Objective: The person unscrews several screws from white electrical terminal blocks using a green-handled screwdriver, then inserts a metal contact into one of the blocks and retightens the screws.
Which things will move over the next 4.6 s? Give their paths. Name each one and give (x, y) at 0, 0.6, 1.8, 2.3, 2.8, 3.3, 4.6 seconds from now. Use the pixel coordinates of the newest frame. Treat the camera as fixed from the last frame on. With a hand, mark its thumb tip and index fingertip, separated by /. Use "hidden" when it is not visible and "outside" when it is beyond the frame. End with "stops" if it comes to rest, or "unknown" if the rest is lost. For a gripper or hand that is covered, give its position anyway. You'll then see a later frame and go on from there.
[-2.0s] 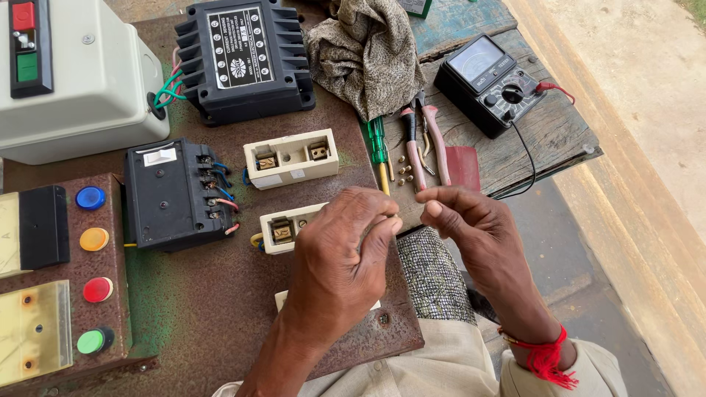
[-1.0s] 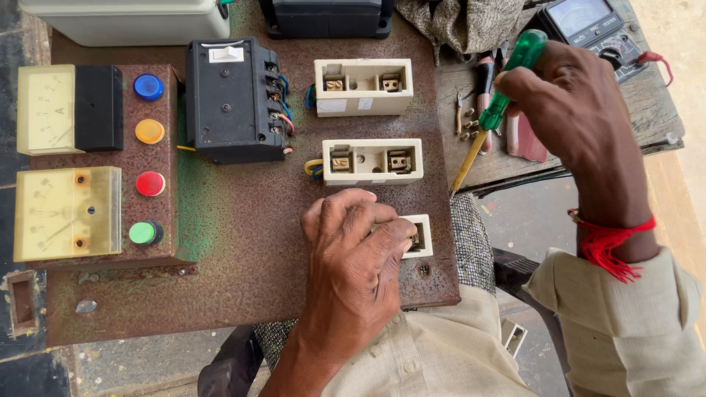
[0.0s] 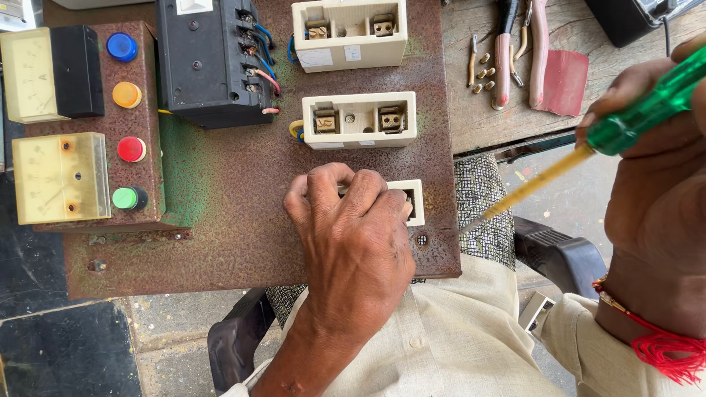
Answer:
green-handled screwdriver: (598, 141) (493, 165) (506, 178) (461, 249) (460, 280) (467, 305) (463, 303)
left hand: (403, 212)/(403, 206) (399, 215)/(404, 207) (404, 229)/(403, 202) (405, 243)/(400, 209) stops
right hand: (681, 111)/(642, 102) (493, 174)/(468, 162) (625, 149)/(616, 116) (539, 186)/(586, 99) (459, 225)/(480, 174) (460, 231)/(486, 195) (424, 236)/(453, 211)

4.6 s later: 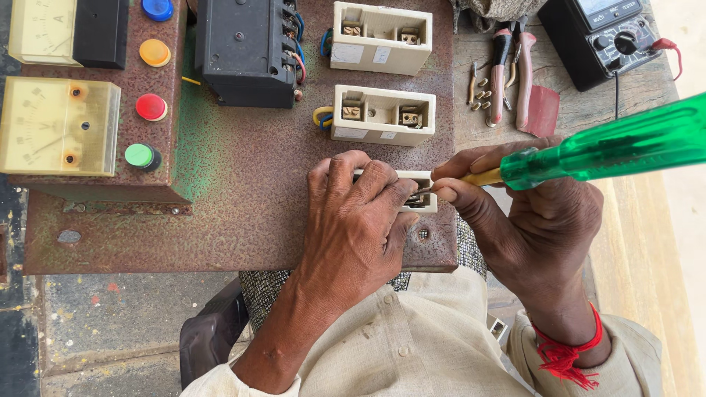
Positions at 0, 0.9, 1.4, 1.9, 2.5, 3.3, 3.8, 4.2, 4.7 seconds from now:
green-handled screwdriver: (527, 169) (519, 170) (508, 159) (507, 148) (501, 148) (506, 139) (503, 154) (500, 150) (497, 147)
left hand: (410, 221)/(414, 185) (409, 222)/(411, 184) (413, 195)/(429, 176) (415, 191)/(426, 178) (415, 194)/(431, 181) (425, 190)/(431, 177) (440, 187)/(449, 160) (443, 190)/(456, 155) (444, 202)/(448, 169)
right hand: (441, 193)/(474, 164) (432, 194)/(474, 164) (428, 189)/(475, 163) (442, 186)/(455, 153) (429, 183)/(448, 154) (422, 184)/(440, 157) (439, 193)/(454, 165) (432, 188)/(447, 158) (418, 189)/(447, 161)

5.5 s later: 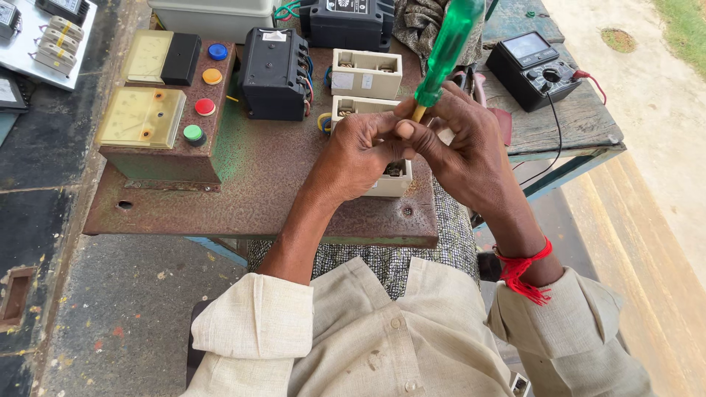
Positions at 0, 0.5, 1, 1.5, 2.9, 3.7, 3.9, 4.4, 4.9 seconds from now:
green-handled screwdriver: (427, 95) (425, 92) (422, 93) (430, 95) (416, 71) (450, 103) (505, 80) (527, 84) (528, 92)
left hand: (417, 146)/(421, 132) (415, 158)/(417, 140) (418, 146)/(418, 129) (419, 152)/(416, 142) (395, 115)/(398, 116) (409, 146)/(410, 137) (410, 159)/(403, 153) (400, 163)/(402, 163) (393, 160)/(403, 163)
right hand: (397, 131)/(407, 116) (392, 127)/(407, 113) (394, 127)/(399, 116) (466, 76)/(424, 36) (452, 112)/(450, 110) (448, 114)/(432, 100) (533, 53)/(500, 70) (547, 65)/(519, 71) (548, 76)/(520, 80)

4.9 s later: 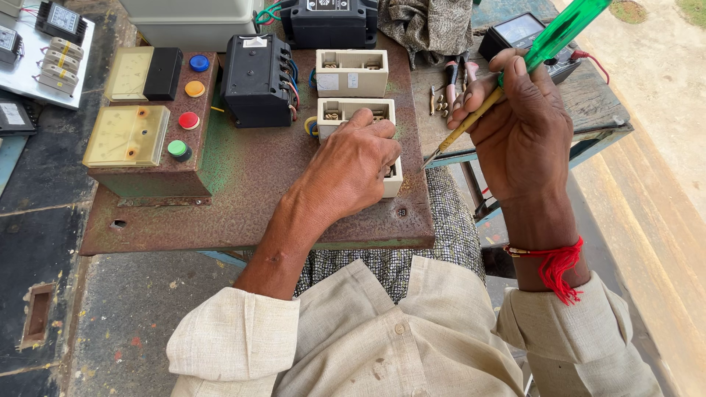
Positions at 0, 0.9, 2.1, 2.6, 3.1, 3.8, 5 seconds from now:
green-handled screwdriver: (507, 83) (461, 93) (446, 98) (436, 101) (433, 92) (392, 93) (409, 85)
left hand: (379, 164)/(390, 165) (381, 170)/(388, 167) (385, 168)/(392, 164) (379, 170)/(392, 165) (371, 142)/(393, 111) (438, 93)/(422, 70) (432, 90)/(430, 65)
right hand: (526, 64)/(498, 72) (471, 89)/(454, 89) (449, 100)/(434, 118) (401, 138)/(396, 127) (388, 138)/(404, 122) (389, 142)/(389, 129) (391, 147)/(387, 111)

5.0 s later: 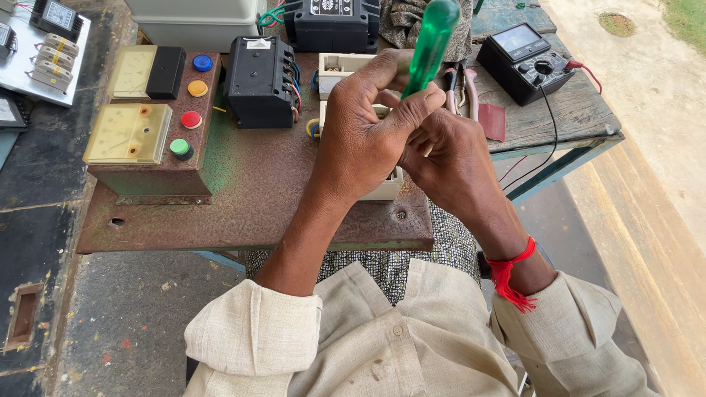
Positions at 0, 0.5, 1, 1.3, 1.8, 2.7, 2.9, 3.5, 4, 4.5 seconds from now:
green-handled screwdriver: (416, 90) (421, 90) (416, 97) (415, 100) (403, 95) (416, 86) (407, 77) (376, 70) (388, 84) (410, 98)
left hand: (440, 95)/(438, 71) (437, 98)/(442, 80) (433, 108)/(433, 88) (434, 112)/(430, 86) (413, 122)/(408, 117) (410, 140)/(413, 140) (409, 137)/(406, 144) (376, 109)/(375, 120) (396, 128)/(395, 120) (388, 135)/(387, 119)
right hand: (396, 151)/(392, 115) (393, 151)/(385, 100) (387, 151)/(396, 132) (393, 149)/(400, 139) (414, 140)/(411, 106) outside/(407, 57) outside/(396, 45) (445, 125)/(445, 116) (420, 122)/(415, 119) (425, 116)/(406, 98)

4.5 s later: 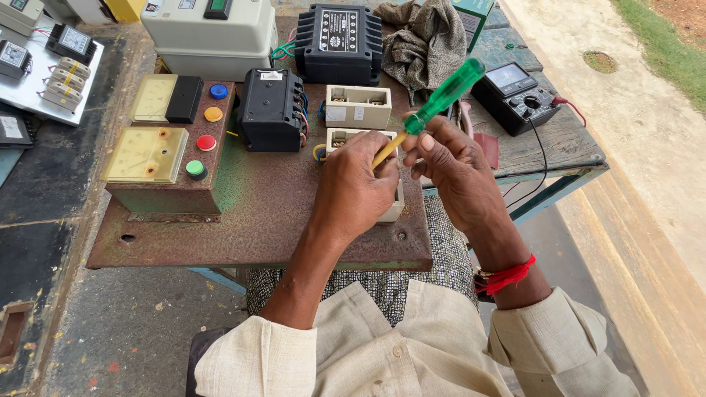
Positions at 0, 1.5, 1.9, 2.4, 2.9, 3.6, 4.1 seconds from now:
green-handled screwdriver: (414, 126) (486, 84) (459, 85) (435, 81) (422, 80) stops
left hand: (393, 158)/(392, 144) (387, 150)/(394, 147) (387, 150)/(394, 145) (384, 151)/(392, 145) (377, 149)/(388, 140) (407, 130)/(404, 113) (412, 131)/(413, 114)
right hand: (427, 142)/(410, 125) (480, 82)/(476, 82) (443, 84)/(443, 86) (413, 105)/(414, 89) (388, 109)/(399, 97) (384, 118)/(399, 105) (393, 104)/(400, 95)

